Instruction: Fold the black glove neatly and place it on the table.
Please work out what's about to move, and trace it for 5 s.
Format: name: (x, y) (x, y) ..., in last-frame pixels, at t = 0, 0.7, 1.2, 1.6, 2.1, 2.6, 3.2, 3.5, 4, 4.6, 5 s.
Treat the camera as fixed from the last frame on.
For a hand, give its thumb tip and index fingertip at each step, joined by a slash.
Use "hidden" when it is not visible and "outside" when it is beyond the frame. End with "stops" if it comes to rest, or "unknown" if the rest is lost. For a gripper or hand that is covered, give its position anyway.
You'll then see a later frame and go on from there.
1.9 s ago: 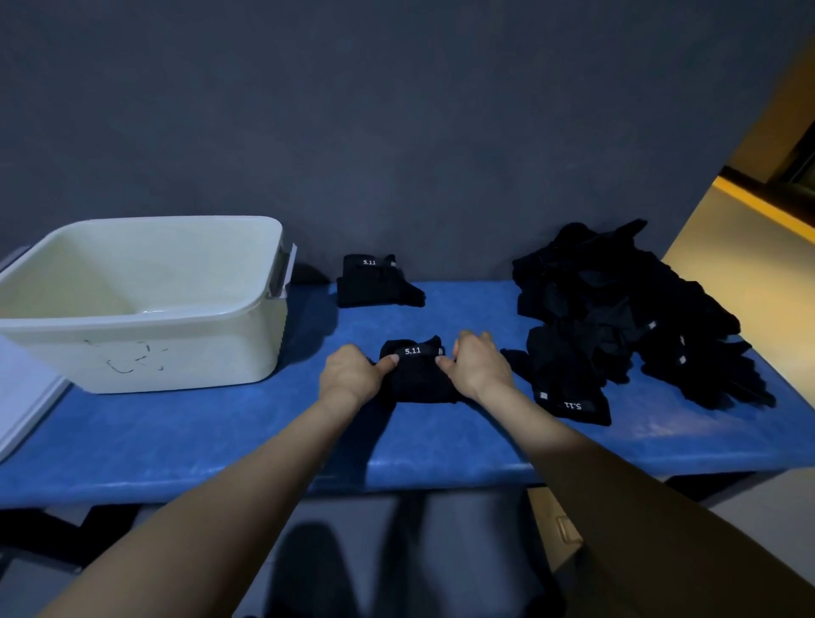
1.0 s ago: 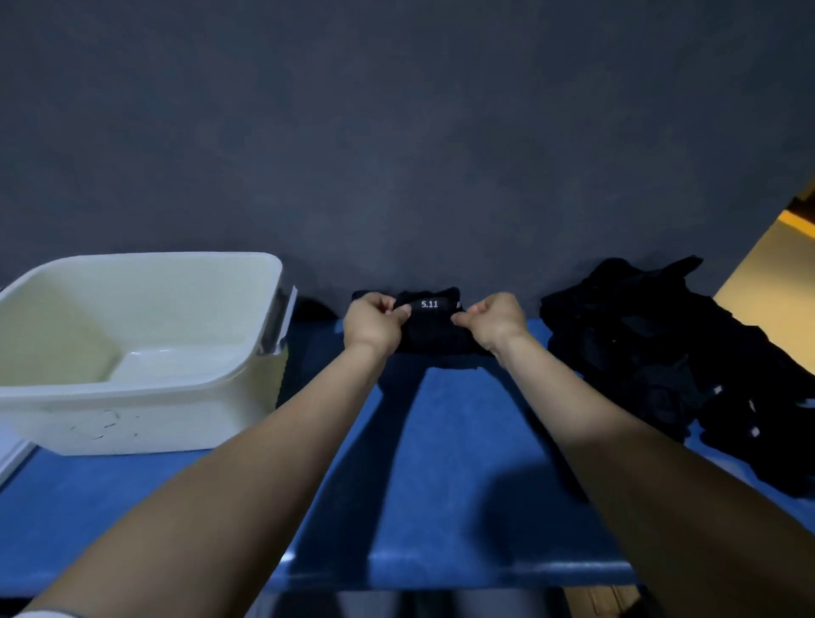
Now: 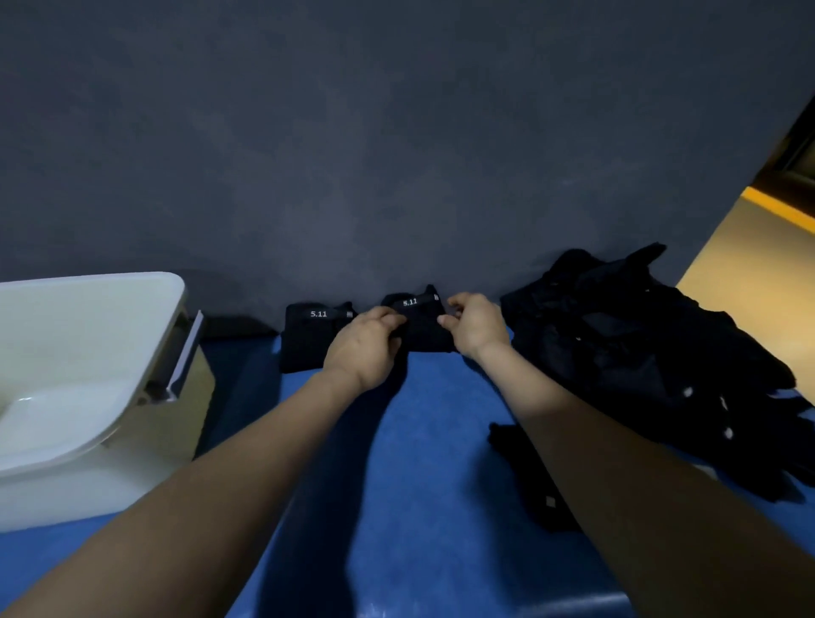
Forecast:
black fingerless glove: (535, 478) (583, 477) (535, 487) (415, 491) (420, 470) (390, 465) (389, 490) (403, 491) (393, 507) stops
black fingerless glove: hidden hidden hidden hidden hidden hidden hidden hidden (634, 411) (628, 393) (523, 358)
left hand: (398, 333)/(404, 311) (551, 493)/(531, 450) (487, 509)/(483, 499) (358, 540)/(369, 506) (391, 467)/(382, 463) (356, 444)/(373, 439) (343, 480)/(344, 435) (395, 482)/(392, 443) (615, 400)/(606, 361) (644, 329)/(625, 345) (479, 327)/(502, 333)
right hand: (443, 313)/(451, 299) (594, 451)/(589, 432) (579, 496)/(578, 473) (439, 491)/(465, 438) (428, 452)/(438, 410) (428, 433)/(425, 436) (408, 492)/(421, 486) (450, 462)/(468, 464) (660, 375)/(687, 357) (625, 367)/(642, 373) (589, 338)/(568, 333)

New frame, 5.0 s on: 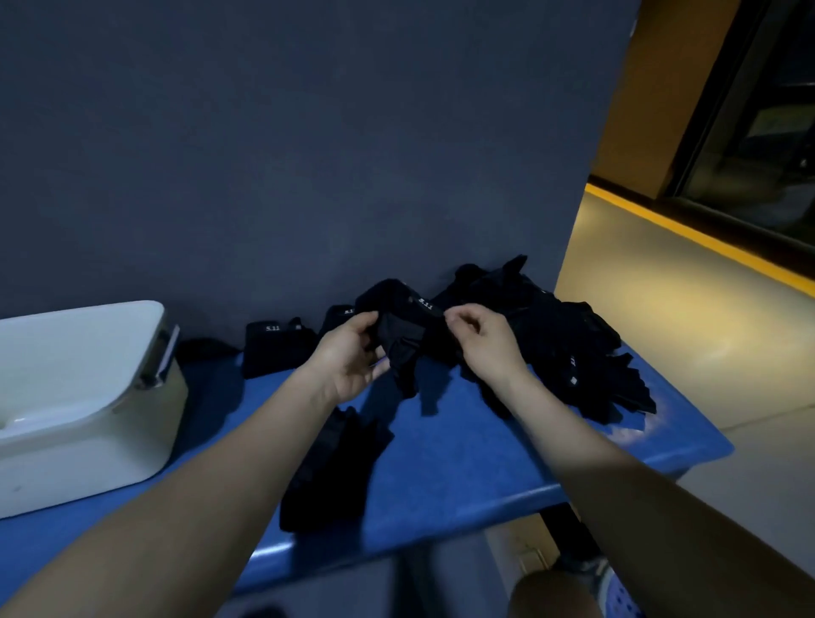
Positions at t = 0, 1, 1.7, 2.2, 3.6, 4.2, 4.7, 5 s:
black fingerless glove: (407, 331) (323, 377) (307, 396) (315, 431) (316, 458) (313, 459) (320, 437) (325, 438)
left hand: (380, 315)/(396, 318) (308, 360)/(324, 375) (283, 414)/(278, 366) (292, 452)/(280, 413) (297, 532)/(306, 461) (293, 469)/(300, 470) (280, 411)/(299, 448) (303, 428)/(281, 458)
right hand: (450, 314)/(439, 314) (326, 383)/(331, 360) (341, 382)/(342, 379) (352, 421)/(360, 412) (360, 499)/(330, 454) (343, 475)/(329, 455) (347, 417)/(364, 431) (352, 417)/(369, 438)

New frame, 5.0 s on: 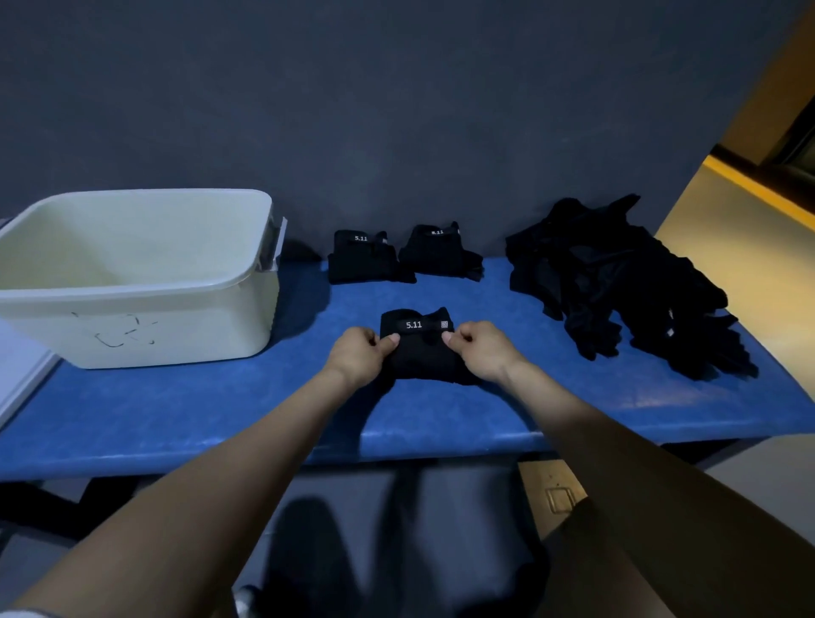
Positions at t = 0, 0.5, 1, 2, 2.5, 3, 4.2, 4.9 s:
black fingerless glove: (419, 345) (417, 356) (405, 338) (367, 225) (360, 245) (363, 257) (368, 242) (354, 246)
left hand: (396, 334)/(376, 356) (400, 352)/(407, 339) (371, 347)/(401, 322) (342, 227)/(359, 202) (339, 246)/(343, 238) (339, 256)/(347, 237) (344, 240)/(351, 223) (341, 250)/(350, 229)
right hand: (443, 331)/(462, 352) (442, 351)/(421, 330) (435, 353)/(417, 324) (405, 250)/(388, 227) (389, 261)/(371, 235) (391, 258)/(369, 245) (386, 246)/(375, 224) (380, 263)/(364, 235)

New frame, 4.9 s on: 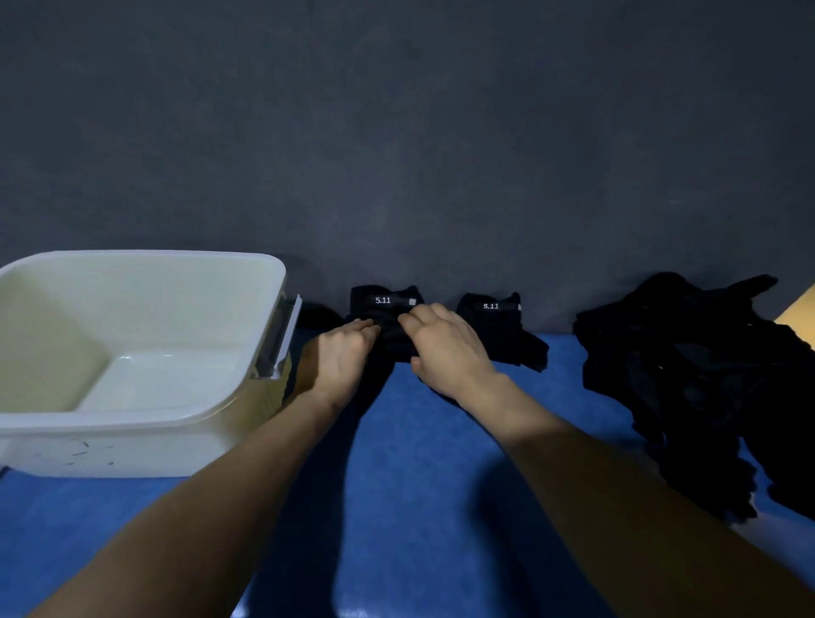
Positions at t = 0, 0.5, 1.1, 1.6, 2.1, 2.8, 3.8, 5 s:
black fingerless glove: (386, 317) (387, 343) (389, 338) (395, 332) (386, 330) stops
black fingerless glove: hidden hidden hidden hidden hidden (770, 365) (607, 434) (480, 477)
left hand: (369, 329)/(382, 300) (365, 352)/(369, 315) (371, 355)/(374, 308) (368, 327)/(376, 292) (497, 358)/(502, 325) (677, 357)/(675, 314) (537, 329)/(523, 324) (436, 453)/(407, 441)
right hand: (417, 346)/(398, 308) (399, 357)/(393, 325) (406, 353)/(396, 317) (415, 331)/(406, 294) (550, 354)/(541, 316) (764, 348)/(766, 337) (578, 367)/(561, 361) (514, 427)/(519, 422)

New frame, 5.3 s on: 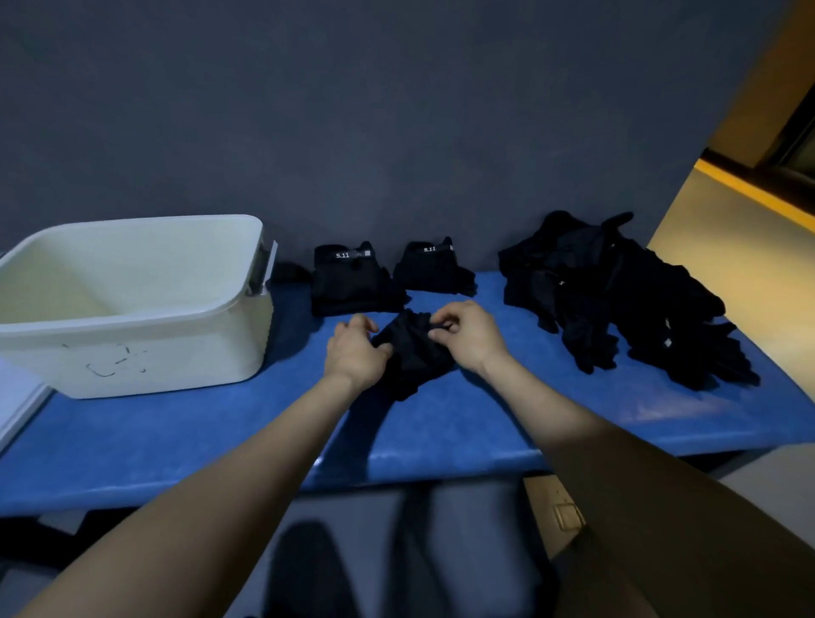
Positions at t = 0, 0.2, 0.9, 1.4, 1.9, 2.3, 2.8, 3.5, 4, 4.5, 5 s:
black fingerless glove: (411, 353) (416, 359) (432, 365) (434, 378) stops
black fingerless glove: (587, 335) (587, 335) (587, 335) (587, 335) (598, 311) (530, 286) (444, 291) (438, 284) (434, 300) (436, 303) (434, 292)
left hand: (388, 344)/(375, 334) (380, 367)/(383, 363) (434, 383)/(420, 349) (548, 351)/(544, 327) (593, 342)/(594, 264) (514, 278)/(521, 269) (414, 245)/(433, 259) (426, 328)/(428, 258) (401, 330)/(419, 288) (441, 279)/(428, 282) (423, 268)/(429, 272)
right hand: (433, 328)/(434, 319) (433, 362)/(428, 353) (456, 375)/(452, 349) (578, 356)/(592, 329) (623, 280)/(620, 284) (564, 252)/(554, 263) (487, 278)/(480, 270) (479, 287)/(484, 280) (475, 290)/(479, 309) (473, 284)/(477, 286) (494, 275)/(491, 279)

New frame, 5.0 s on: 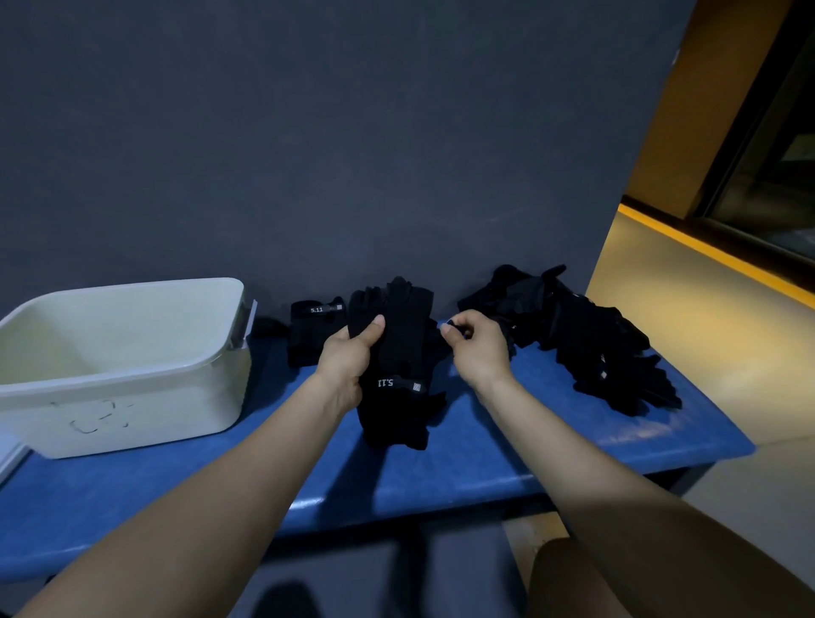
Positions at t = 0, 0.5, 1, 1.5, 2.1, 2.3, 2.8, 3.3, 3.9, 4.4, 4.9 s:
black fingerless glove: (396, 339) (395, 339) (403, 343) (396, 387) (393, 392) (391, 395) (392, 397) (392, 399) (400, 394) (403, 405) (400, 409)
left hand: (384, 318)/(390, 322) (370, 321)/(387, 320) (372, 364)/(364, 312) (366, 403)/(370, 390) (378, 409)/(357, 405) (378, 420)/(360, 415) (376, 416)/(361, 402) (367, 448)/(378, 405) (388, 422)/(394, 388) (391, 403)/(382, 395) (383, 399)/(365, 389)
right hand: (445, 322)/(443, 326) (423, 330)/(436, 330) (432, 337)/(443, 321) (411, 386)/(420, 375) (423, 404)/(433, 399) (421, 407)/(424, 409) (423, 403)/(427, 396) (428, 436)/(407, 405) (423, 408)/(417, 405) (414, 397)/(416, 399) (415, 394)/(430, 388)

